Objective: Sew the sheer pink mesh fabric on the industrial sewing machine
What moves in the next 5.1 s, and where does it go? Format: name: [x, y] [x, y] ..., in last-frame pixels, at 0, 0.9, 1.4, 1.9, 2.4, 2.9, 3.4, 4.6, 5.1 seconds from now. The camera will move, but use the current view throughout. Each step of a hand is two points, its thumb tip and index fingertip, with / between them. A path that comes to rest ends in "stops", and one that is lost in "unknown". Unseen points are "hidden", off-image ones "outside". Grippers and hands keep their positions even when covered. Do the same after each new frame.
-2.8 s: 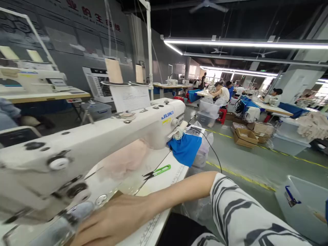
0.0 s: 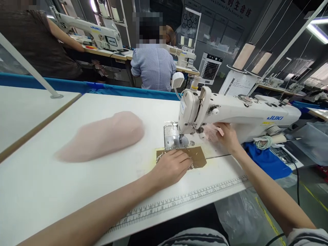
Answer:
sheer pink mesh piece: [213, 133] [203, 190] [190, 175] [187, 172] [186, 171] [187, 173] [186, 173] [183, 173] [187, 176]
left hand: [190, 163]/[193, 164] [193, 161]/[190, 147] [188, 153]/[186, 158] [187, 147]/[181, 155] [184, 153]/[181, 152] [183, 154]/[185, 153] [183, 154]/[185, 153] [186, 154]/[183, 153] [185, 155]/[190, 149]
right hand: [220, 130]/[213, 125] [200, 169]/[206, 173] [197, 159]/[198, 153] [187, 157]/[189, 157] [191, 152]/[189, 154] [190, 154]/[188, 153] [190, 154]/[189, 151] [191, 156]/[187, 153] [195, 161]/[191, 161]

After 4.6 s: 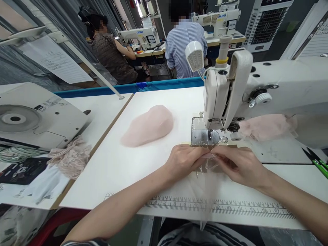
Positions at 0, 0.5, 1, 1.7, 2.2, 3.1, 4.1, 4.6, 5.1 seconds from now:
sheer pink mesh piece: [206, 179] [210, 185] [215, 193] [214, 174] [213, 168] [212, 162] [212, 161] [210, 156] [219, 159]
left hand: [211, 156]/[208, 154] [209, 157]/[216, 151] [215, 171]/[212, 173] [208, 160]/[214, 156] [210, 157]/[215, 148] [210, 151]/[214, 142] [211, 150]/[214, 141] [200, 173]/[205, 177] [201, 161]/[203, 169]
right hand: [218, 158]/[212, 155] [223, 166]/[217, 166] [219, 168]/[220, 173] [215, 146]/[215, 148] [226, 148]/[216, 143] [226, 148]/[217, 140] [226, 144]/[217, 136] [226, 162]/[228, 168] [234, 156]/[240, 164]

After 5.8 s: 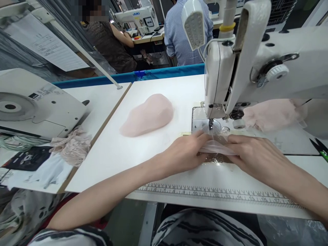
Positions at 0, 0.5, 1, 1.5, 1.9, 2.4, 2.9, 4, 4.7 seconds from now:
sheer pink mesh piece: [215, 146] [214, 134] [211, 148] [211, 142] [212, 138] [209, 132] [212, 137] [209, 130] [209, 129]
left hand: [205, 152]/[212, 140] [211, 139]/[200, 145] [207, 160]/[213, 153] [204, 159]/[213, 150] [205, 147]/[213, 138] [202, 141]/[212, 133] [212, 141]/[211, 141] [204, 140]/[211, 136] [202, 136]/[209, 131]
right hand: [232, 151]/[224, 150] [227, 135]/[217, 134] [225, 149]/[216, 155] [227, 148]/[215, 153] [228, 141]/[217, 143] [222, 139]/[214, 139] [221, 140]/[216, 143] [223, 137]/[214, 137] [224, 135]/[214, 134]

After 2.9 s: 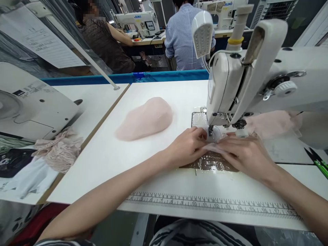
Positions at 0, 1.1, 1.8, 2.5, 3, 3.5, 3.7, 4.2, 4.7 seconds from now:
sheer pink mesh piece: [212, 143] [209, 137] [209, 135] [209, 135] [209, 145] [210, 148] [211, 147] stops
left hand: [212, 148]/[211, 148] [204, 147]/[211, 143] [203, 142]/[209, 138] [208, 146]/[208, 134] [205, 147]/[203, 145] [208, 149]/[209, 140] [210, 151]/[212, 139] stops
right hand: [222, 148]/[216, 150] [223, 144]/[214, 143] [224, 142]/[215, 141] [225, 140]/[214, 139] [224, 147]/[213, 150] [225, 147]/[217, 146] [227, 144]/[215, 134] [225, 143]/[217, 138] [225, 143]/[219, 141]

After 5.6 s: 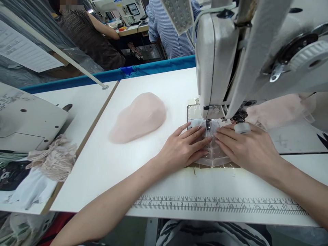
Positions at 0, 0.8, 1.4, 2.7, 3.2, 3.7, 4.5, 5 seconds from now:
sheer pink mesh piece: [211, 145] [204, 158] [205, 163] [205, 166] [211, 157] [217, 157] [197, 207] [198, 208]
left hand: [207, 151]/[211, 139] [207, 162]/[194, 154] [199, 145]/[207, 132] [209, 154]/[212, 137] [209, 168]/[214, 135] [208, 173]/[211, 128] [209, 170]/[215, 136] [210, 187]/[217, 137]
right hand: [223, 139]/[218, 137] [216, 156]/[213, 155] [216, 145]/[214, 143] [215, 146]/[212, 145] [228, 133]/[222, 131] [241, 137]/[235, 130] [326, 167]/[323, 159] outside/[319, 146]

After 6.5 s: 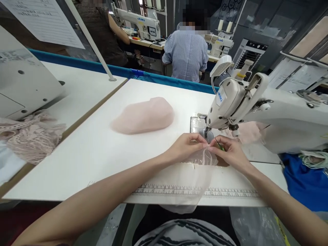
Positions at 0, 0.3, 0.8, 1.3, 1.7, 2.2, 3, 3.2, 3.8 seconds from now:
sheer pink mesh piece: [195, 176] [199, 173] [204, 169] [204, 170] [204, 171] [204, 172] [203, 175] stops
green thread snips: [220, 146] [224, 148] [226, 149] [225, 151] [226, 151] [228, 150] [224, 152] [229, 154] [231, 153]
left hand: [208, 146]/[207, 148] [207, 146]/[210, 147] [208, 150]/[211, 151] [207, 150]/[210, 151] [207, 150]/[209, 152] [209, 152]/[209, 154] [209, 153]/[211, 154] [211, 155]/[211, 155] [211, 156]/[212, 152]
right hand: [208, 148]/[212, 149] [211, 148]/[212, 149] [217, 152]/[214, 140] [217, 153]/[212, 142] [217, 154]/[213, 142] [218, 153]/[212, 145] [216, 154]/[211, 143] [218, 156]/[210, 146] [218, 155]/[217, 155]

